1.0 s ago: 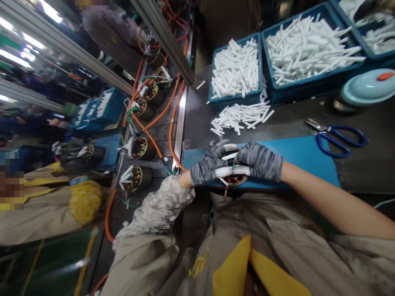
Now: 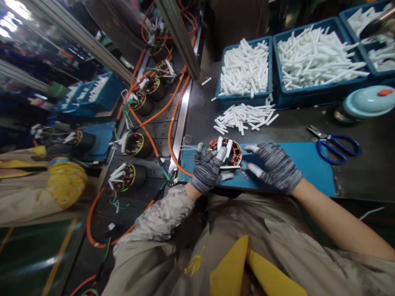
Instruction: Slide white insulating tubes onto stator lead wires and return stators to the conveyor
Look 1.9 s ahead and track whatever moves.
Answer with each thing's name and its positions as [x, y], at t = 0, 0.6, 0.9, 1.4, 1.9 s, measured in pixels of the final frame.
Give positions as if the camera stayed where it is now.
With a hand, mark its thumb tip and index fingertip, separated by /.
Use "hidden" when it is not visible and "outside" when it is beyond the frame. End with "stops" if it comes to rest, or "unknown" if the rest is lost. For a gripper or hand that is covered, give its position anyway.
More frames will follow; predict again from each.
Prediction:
white insulating tube: hidden hidden hidden [266, 154] [236, 157]
left hand: [230, 172]/[226, 150] [218, 174]/[223, 166] [229, 171]/[225, 164] [232, 166]/[228, 156] [231, 166]/[229, 155]
right hand: [248, 164]/[242, 153] [234, 166]/[231, 168] [248, 139]/[245, 136] [260, 155]/[259, 152] [240, 159]/[236, 156]

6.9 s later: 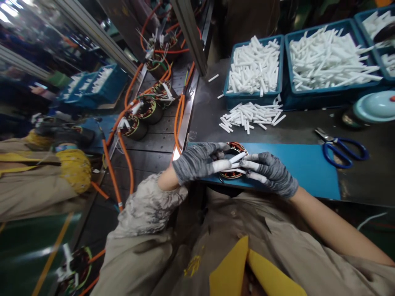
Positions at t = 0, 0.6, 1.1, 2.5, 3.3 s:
copper-wound stator with lead wires: [232, 161] [231, 161] [232, 161] [238, 168] [233, 166]
left hand: [230, 162]/[228, 144] [231, 145]/[229, 136] [232, 163]/[236, 154] [249, 165]/[247, 146] [229, 178]/[237, 165]
right hand: [248, 172]/[238, 165] [242, 167]/[238, 160] [239, 168]/[234, 165] [254, 162]/[249, 156] [234, 178]/[240, 179]

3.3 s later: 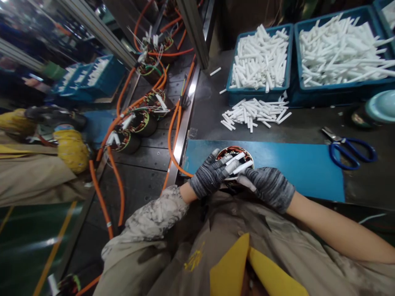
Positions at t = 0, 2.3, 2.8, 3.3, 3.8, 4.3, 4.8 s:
copper-wound stator with orange cable: [144, 123] [172, 153] [224, 157] [231, 158] [236, 165] [232, 162] [230, 162]
left hand: [230, 177]/[238, 164] [182, 151]/[179, 146] [195, 154]/[192, 128] [196, 156]/[191, 144] [250, 161]/[248, 154] [237, 163]/[229, 158] [230, 163]/[221, 162]
right hand: [235, 178]/[241, 178] [266, 173]/[261, 168] [241, 175]/[236, 161] [259, 151]/[248, 146] [258, 157]/[261, 169] [255, 176]/[248, 161] [231, 168]/[230, 166]

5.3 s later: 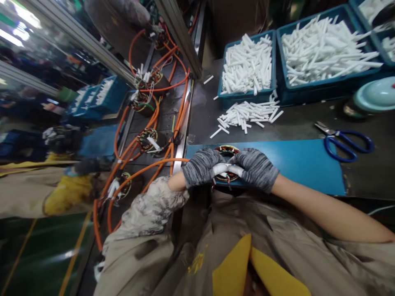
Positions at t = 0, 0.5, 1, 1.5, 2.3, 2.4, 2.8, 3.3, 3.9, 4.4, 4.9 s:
copper-wound stator with orange cable: [227, 164] [231, 166] [231, 164] [231, 167] [235, 167] [235, 167] [224, 162] [207, 155] stops
white insulating tube: [215, 133] [215, 133] [215, 133] [215, 133] [215, 133] [215, 133] [215, 133] [216, 131] [235, 167] [224, 163] [222, 165]
left hand: [228, 166]/[221, 165] [241, 171]/[241, 155] [229, 172]/[236, 160] [226, 166]/[237, 152] [250, 170]/[251, 156] [249, 171]/[249, 154] [222, 178]/[226, 159] [225, 166]/[216, 151] [225, 166]/[217, 152] [225, 168]/[218, 152] [223, 167]/[219, 155]
right hand: [226, 167]/[226, 166] [248, 170]/[244, 155] [237, 177]/[230, 168] [233, 169]/[229, 167] [250, 165]/[249, 161] [255, 167]/[255, 163] [244, 160]/[241, 159] [220, 131]/[217, 129] [245, 169]/[232, 168] [222, 158]/[236, 169] [215, 164]/[230, 178]

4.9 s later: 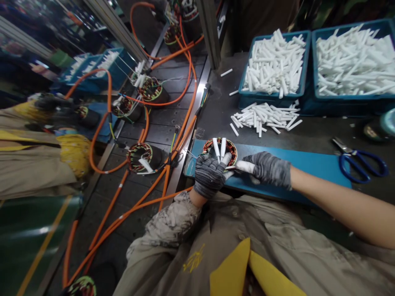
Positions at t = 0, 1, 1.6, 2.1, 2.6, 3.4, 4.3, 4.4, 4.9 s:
copper-wound stator with orange cable: [220, 156] [147, 203] [97, 214] [90, 228] [90, 228] [90, 228] [90, 228] [90, 228] hidden
copper-wound stator with orange cable: [143, 158] [143, 158] [143, 158] [133, 170] [153, 135] [232, 165] [239, 161] [239, 161] [237, 163]
left hand: [231, 168]/[229, 155] [153, 201]/[150, 184] [127, 187]/[101, 188] [150, 162]/[137, 163] [169, 151]/[160, 142] unknown
right hand: [227, 164]/[239, 182] [266, 172]/[262, 167] [264, 173]/[260, 168] [264, 174]/[260, 169] [263, 173]/[258, 168] [232, 183]/[229, 169] [263, 155]/[259, 137] [272, 156]/[266, 145] [254, 168]/[245, 154]

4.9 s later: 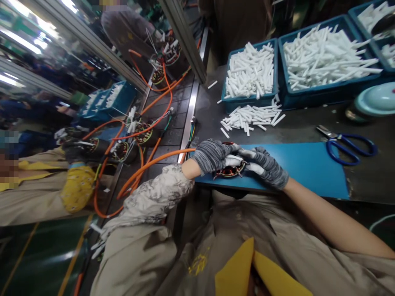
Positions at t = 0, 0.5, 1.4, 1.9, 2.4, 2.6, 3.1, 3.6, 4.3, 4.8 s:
left hand: [241, 162]/[237, 147] [224, 159]/[220, 159] [233, 164]/[225, 163] [245, 163]/[237, 159] [238, 164]/[238, 158] [239, 165]/[231, 160] [241, 168]/[233, 163] [223, 171]/[224, 171] [238, 147]/[234, 138] [236, 166]/[241, 155]
right hand: [245, 165]/[235, 153] [233, 165]/[228, 165] [238, 165]/[233, 159] [246, 158]/[245, 156] [240, 162]/[238, 159] [239, 161]/[238, 160] [244, 161]/[237, 159] [236, 165]/[229, 164] [248, 171]/[235, 161] [245, 168]/[234, 162]

